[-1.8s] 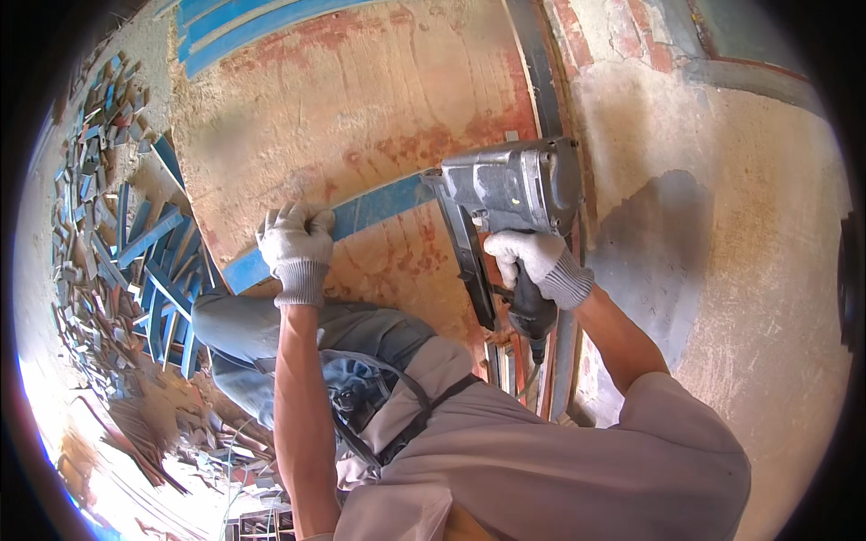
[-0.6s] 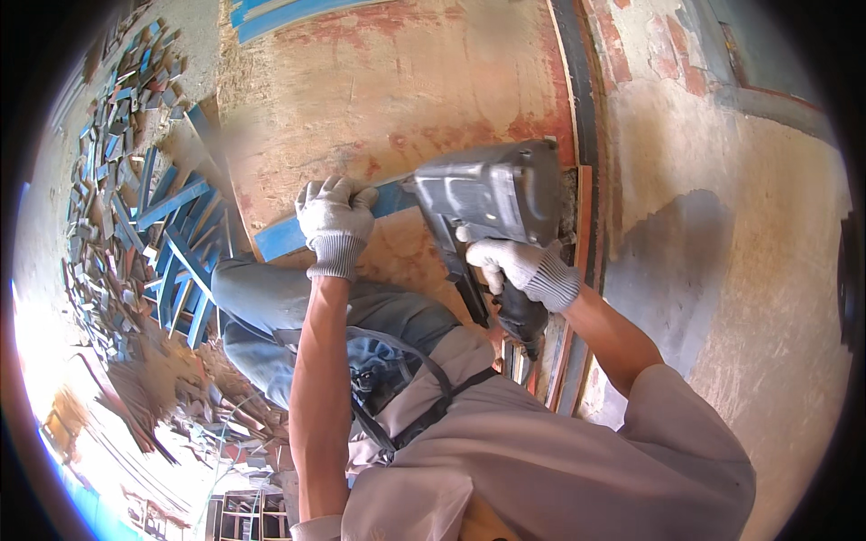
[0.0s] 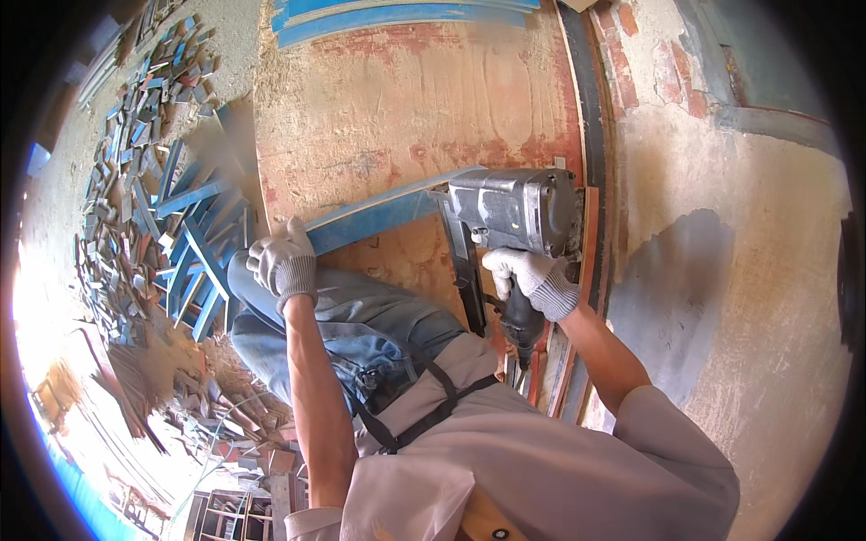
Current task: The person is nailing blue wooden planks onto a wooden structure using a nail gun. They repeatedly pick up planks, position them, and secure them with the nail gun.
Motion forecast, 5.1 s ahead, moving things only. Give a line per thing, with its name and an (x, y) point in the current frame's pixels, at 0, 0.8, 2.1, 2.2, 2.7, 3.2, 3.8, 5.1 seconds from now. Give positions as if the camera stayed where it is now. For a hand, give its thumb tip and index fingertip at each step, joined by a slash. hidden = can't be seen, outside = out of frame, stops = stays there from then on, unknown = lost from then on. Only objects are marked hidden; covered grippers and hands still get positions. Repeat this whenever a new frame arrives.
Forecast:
gray pneumatic nail gun: (506, 233) (511, 250) (467, 263) (467, 262) (496, 265) (471, 258) (467, 211) (484, 210)
short joined blue plank assembly: (382, 212) (441, 197) (465, 180) (469, 178) (427, 169) (183, 192) (198, 111) (198, 111)
left hand: (288, 221)/(276, 246) (358, 215)/(362, 221) (370, 218)/(374, 222) (373, 216)/(379, 221) (308, 224)/(318, 231) (225, 273)/(237, 266) (266, 278)/(256, 271) (285, 107)/(283, 95)
right hand: (491, 251)/(488, 274) (492, 279)/(493, 293) (460, 300)/(461, 287) (458, 295)/(462, 290) (486, 295)/(493, 281) (453, 282)/(489, 245) (453, 228)/(498, 201) (464, 244)/(507, 223)

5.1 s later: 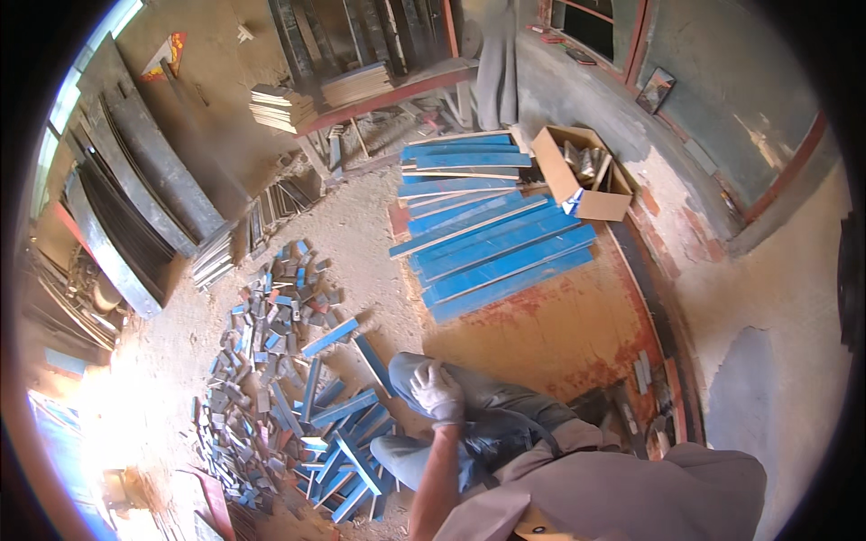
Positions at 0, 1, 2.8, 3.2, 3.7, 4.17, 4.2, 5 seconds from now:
long blue plank: (514, 284) (514, 284) (507, 315) (506, 301) (527, 299) (520, 337) (519, 338) (513, 334)
left hand: (442, 371)/(439, 362) (419, 336)/(401, 327) (414, 339)/(400, 333) (414, 354)/(401, 346) (419, 353)/(410, 343) (406, 352)/(404, 351) (406, 352)/(403, 352) (390, 354)/(396, 354)
right hand: (582, 433)/(608, 407) (577, 229)/(592, 213) (588, 290)/(583, 285) (586, 264)/(584, 268) (634, 269)/(628, 267) (608, 306)/(605, 303) (606, 306)/(603, 303) (598, 299)/(597, 298)

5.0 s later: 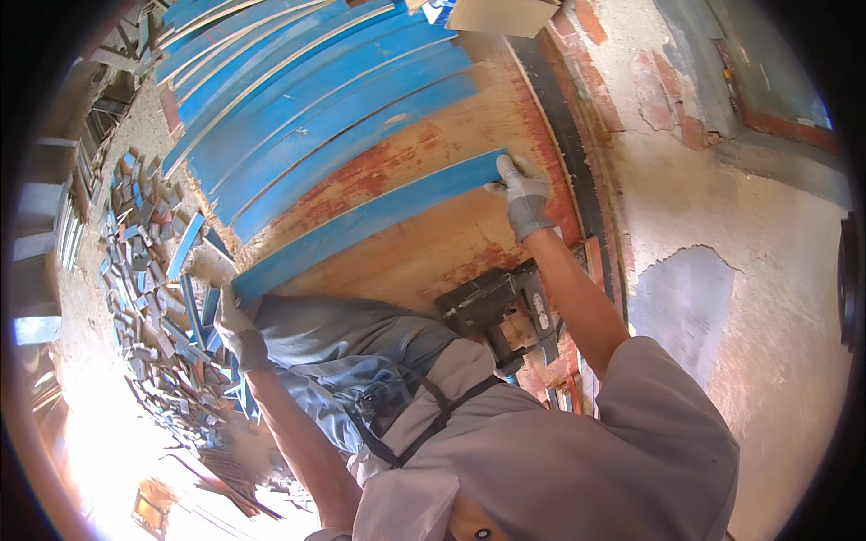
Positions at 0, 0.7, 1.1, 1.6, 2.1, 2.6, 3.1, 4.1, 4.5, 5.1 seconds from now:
gray pneumatic nail gun: (492, 308) (492, 308) (492, 308) (492, 308) (492, 308) (492, 308) (492, 308) (492, 308) (503, 310) (556, 282)
long blue plank: (368, 218) (374, 219) (375, 220) (373, 222) (374, 225) (373, 222) (377, 218) (386, 220) (387, 218) (380, 223)
left hand: (221, 289)/(232, 278) (247, 281)/(240, 278) (246, 285)/(239, 279) (242, 284)/(237, 281) (244, 286)/(239, 281) (407, 201)/(394, 185) (405, 192)/(400, 199) (405, 203)/(406, 201) (411, 201)/(410, 200) (415, 187)/(409, 201)
right hand: (502, 155)/(502, 150) (502, 161)/(504, 153) (500, 165)/(503, 154) (498, 166)/(500, 156) (495, 164)/(500, 164) (493, 165)/(499, 164) (492, 169)/(496, 173) (501, 296)/(509, 269) (508, 357)/(517, 341) (523, 294)/(527, 284)

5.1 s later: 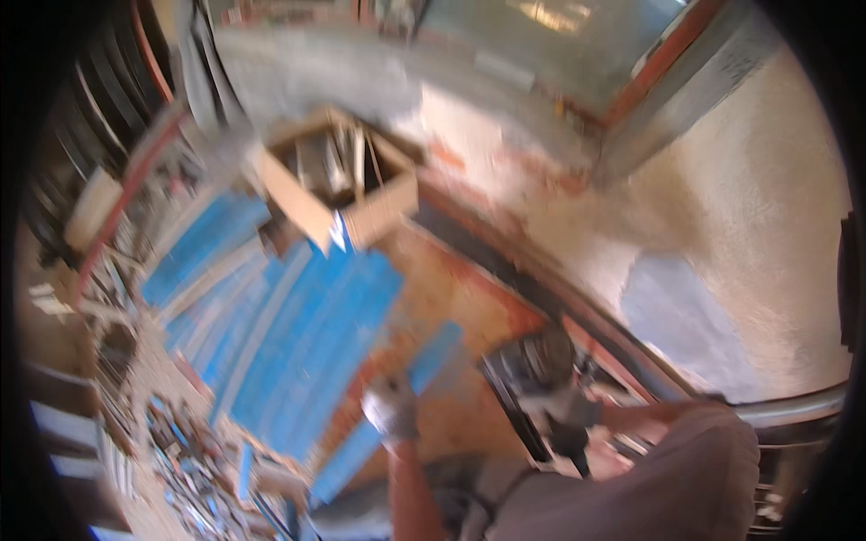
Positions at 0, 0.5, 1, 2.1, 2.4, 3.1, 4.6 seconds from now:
gray pneumatic nail gun: (534, 379) (511, 329) (499, 321) (472, 355) (477, 355) (493, 358) (480, 390)
long blue plank: (386, 413) (382, 410) (379, 415) (379, 422) (379, 418) (414, 388) (419, 382)
long blue plank: hidden (376, 403) (373, 409) (372, 415) (369, 409) (404, 379) (408, 375)
left hand: (394, 375)/(396, 388) (396, 383)/(389, 381) (393, 384)/(392, 383) (398, 380)/(392, 378) (315, 453)/(302, 465) (341, 464)/(349, 462) (364, 452)/(369, 451)
right hand: (515, 404)/(515, 393) (517, 355)/(526, 361) (508, 351)/(518, 357) (484, 385)/(496, 393) (491, 381)/(498, 391) (504, 387)/(510, 397) (485, 419)/(500, 425)

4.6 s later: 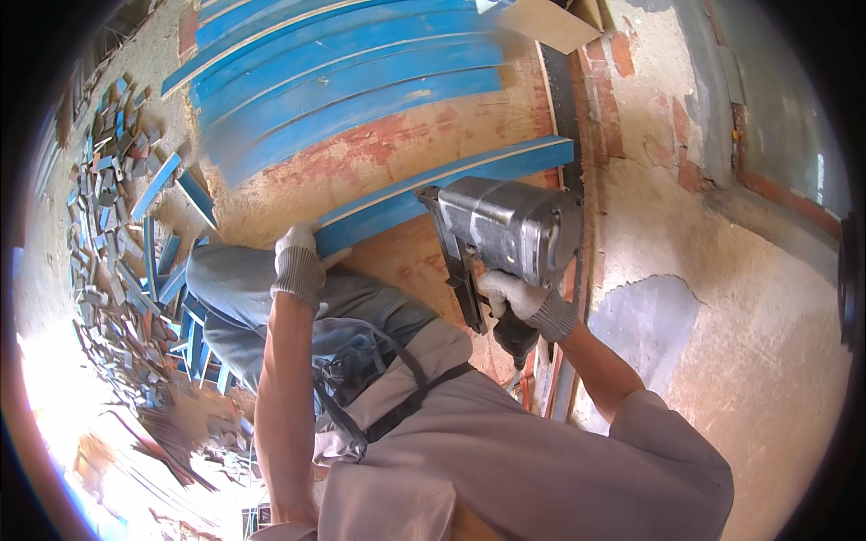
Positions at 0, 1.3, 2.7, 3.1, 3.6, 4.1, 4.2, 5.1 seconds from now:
gray pneumatic nail gun: (501, 246) (443, 255) (445, 273) (410, 249) stops
long blue plank: (440, 189) (456, 180) (300, 177) (110, 191) (135, 195) stops
long blue plank: (436, 174) (450, 167) (288, 159) (110, 185) (135, 188) stops
long blue plank with chipped paint: (355, 115) (355, 115) (355, 115) (355, 115) (353, 110) (347, 160) (356, 160) (369, 189)
long blue plank: hidden hidden hidden hidden (348, 88) (347, 142) (356, 143) (362, 140)
left hand: (315, 219)/(317, 222) (337, 222)/(342, 223) (179, 299)/(165, 291) (183, 244)/(168, 232) (224, 158)/(209, 148) (239, 201)/(208, 175) (234, 200)/(213, 177) (218, 194)/(212, 184)
right hand: (479, 277)/(484, 296) (425, 304)/(431, 291) (440, 303)/(463, 255) (462, 174)/(476, 154) (468, 71)/(486, 57) (473, 126)/(481, 109) (483, 134)/(490, 110) (493, 166)/(499, 150)

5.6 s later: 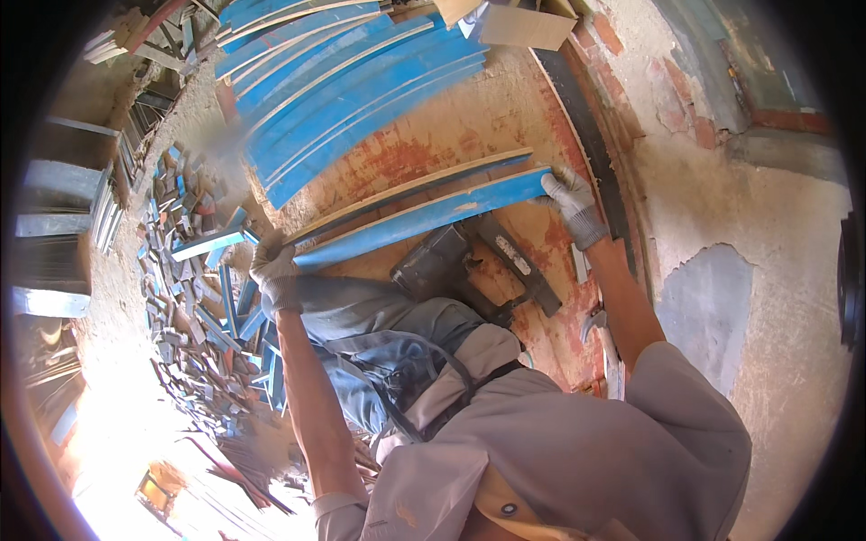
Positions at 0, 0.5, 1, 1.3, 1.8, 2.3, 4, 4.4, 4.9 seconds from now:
long blue plank with chipped paint: (422, 219) (424, 205) (412, 196) (419, 201) (404, 211) stops
left hand: (286, 245)/(277, 231) (283, 240)/(281, 232) (277, 251)/(278, 243) (286, 249)/(284, 245) (285, 260)/(274, 253) (281, 265)/(276, 261) (427, 197)/(419, 187) stops
right hand: (542, 174)/(538, 167) (558, 160)/(553, 156) (533, 151)/(533, 148) (535, 155)/(534, 152) (524, 163)/(525, 158) (523, 169)/(523, 164) (517, 164)/(517, 168) (518, 163)/(518, 167) (451, 310)/(482, 262)

